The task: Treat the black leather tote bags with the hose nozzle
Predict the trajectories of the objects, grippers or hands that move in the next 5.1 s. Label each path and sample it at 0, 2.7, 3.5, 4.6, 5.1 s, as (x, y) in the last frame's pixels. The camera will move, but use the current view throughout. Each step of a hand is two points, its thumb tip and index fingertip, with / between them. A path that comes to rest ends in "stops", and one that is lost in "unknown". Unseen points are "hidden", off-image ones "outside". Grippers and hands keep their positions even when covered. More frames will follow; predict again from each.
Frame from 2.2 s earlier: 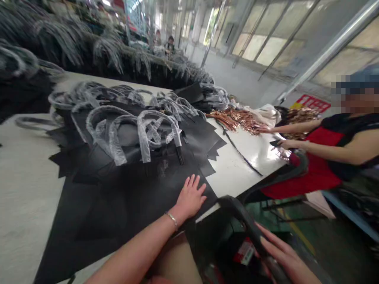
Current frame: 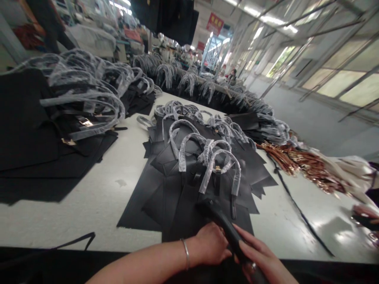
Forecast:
black hose nozzle: (225, 226) (239, 224) (239, 237) (240, 246) (253, 245)
black leather tote bag: (207, 233) (213, 228) (210, 248) (209, 248) (204, 244)
right hand: (236, 237)/(229, 223) (231, 237)/(239, 219) (243, 272)/(229, 233) outside/(234, 242) (248, 265)/(248, 256)

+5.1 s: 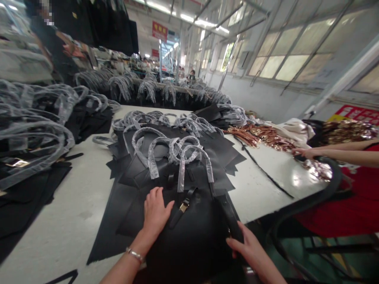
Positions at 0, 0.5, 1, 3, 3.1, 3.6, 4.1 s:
black hose nozzle: (230, 217) (217, 222) (215, 205) (258, 220) (256, 226) (220, 213) (215, 202)
black leather tote bag: (189, 237) (190, 239) (188, 235) (183, 238) (200, 245) (194, 243) (193, 242)
left hand: (170, 200)/(164, 189) (175, 196)/(171, 198) (175, 200)/(174, 202) (202, 173)/(201, 177) (200, 187)/(202, 183) (192, 218)/(194, 208) (192, 218)/(194, 208)
right hand: (228, 236)/(228, 228) (217, 232)/(216, 210) (213, 211)/(215, 198) (257, 239)/(256, 225) (251, 240)/(252, 223) (217, 218)/(216, 208) (215, 210)/(216, 202)

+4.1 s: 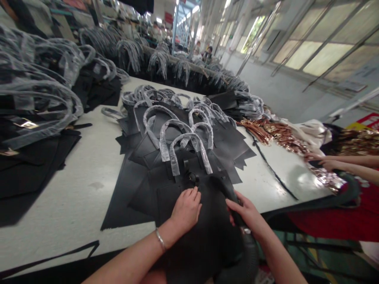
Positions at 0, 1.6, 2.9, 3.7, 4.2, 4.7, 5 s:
black hose nozzle: (228, 194) (200, 210) (250, 219) hidden hidden (219, 197) (200, 192)
black leather tote bag: (198, 225) (202, 228) (202, 225) (184, 207) (65, 148) outside outside
left hand: (201, 204)/(203, 196) (189, 231)/(189, 231) (177, 194)/(173, 185) (166, 173)/(168, 167) outside (155, 170)/(160, 163) (178, 196)/(180, 186)
right hand: (228, 202)/(227, 193) (202, 225)/(198, 202) (249, 230)/(247, 217) unknown

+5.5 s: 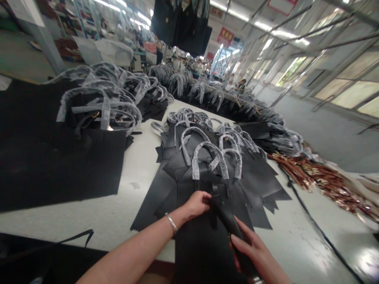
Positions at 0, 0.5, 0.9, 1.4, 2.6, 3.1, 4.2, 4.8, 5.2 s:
black hose nozzle: (227, 219) (232, 223) (228, 226) (234, 232) (231, 224) (237, 219) (247, 222) (259, 220) (257, 214)
black leather tote bag: (207, 237) (209, 241) (210, 247) (209, 249) (212, 250) (211, 254) (219, 251) stops
left hand: (212, 210)/(215, 203) (215, 210)/(217, 203) (209, 214)/(218, 208) (201, 197)/(205, 201) (209, 221)/(214, 221) (209, 224)/(212, 224) (225, 248)/(230, 228) stops
right hand: (232, 232)/(231, 215) (238, 235)/(238, 219) (235, 239)/(234, 220) (240, 253)/(239, 230) (232, 231)/(232, 218) (237, 222)/(238, 210) (249, 226)/(246, 220) (260, 219)/(259, 223) (258, 212)/(258, 215)

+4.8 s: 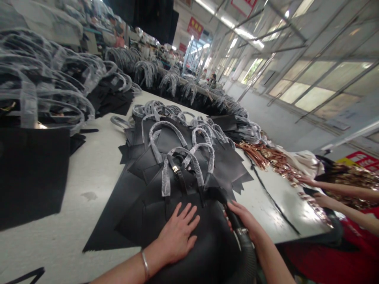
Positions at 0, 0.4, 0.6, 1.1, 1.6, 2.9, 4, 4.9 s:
black hose nozzle: (226, 205) (225, 201) (235, 201) (231, 201) (232, 208) (254, 262) (175, 219) (213, 223)
black leather tote bag: (189, 245) (189, 245) (189, 245) (189, 245) (189, 245) (209, 251) (180, 236) (194, 244)
left hand: (196, 239)/(202, 218) (196, 239)/(202, 218) (196, 239)/(203, 219) (197, 239)/(203, 219) (197, 237)/(204, 218) (200, 240)/(204, 229) (193, 266)/(198, 243) (167, 215)/(171, 202)
right hand: (227, 204)/(227, 208) (225, 199)/(226, 201) (233, 202)/(232, 201) (228, 196)/(227, 194) (234, 207)/(232, 208) outside/(258, 262) (174, 225)/(173, 209) (216, 239)/(217, 216)

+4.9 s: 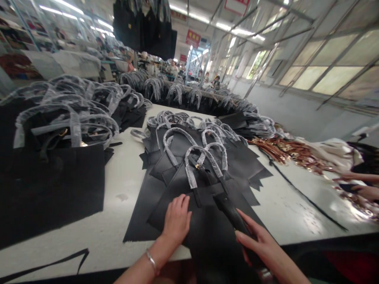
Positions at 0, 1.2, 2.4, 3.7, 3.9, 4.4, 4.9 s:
black hose nozzle: (232, 215) (280, 238) (242, 216) (261, 217) (239, 227) (221, 214) (231, 202)
black leather tote bag: (216, 233) (195, 213) (205, 232) (208, 235) (206, 243) (203, 240) (203, 234)
left hand: (188, 211)/(190, 199) (220, 154)/(218, 161) (223, 228)/(225, 215) (212, 223)/(218, 210) (205, 223)/(206, 218) (204, 225)/(205, 219) (204, 226)/(201, 228)
right hand: (237, 228)/(236, 210) (285, 255)/(282, 238) (246, 219)/(243, 208) (262, 223)/(261, 211) (247, 241)/(242, 222) (225, 223)/(220, 207) (230, 207)/(231, 194)

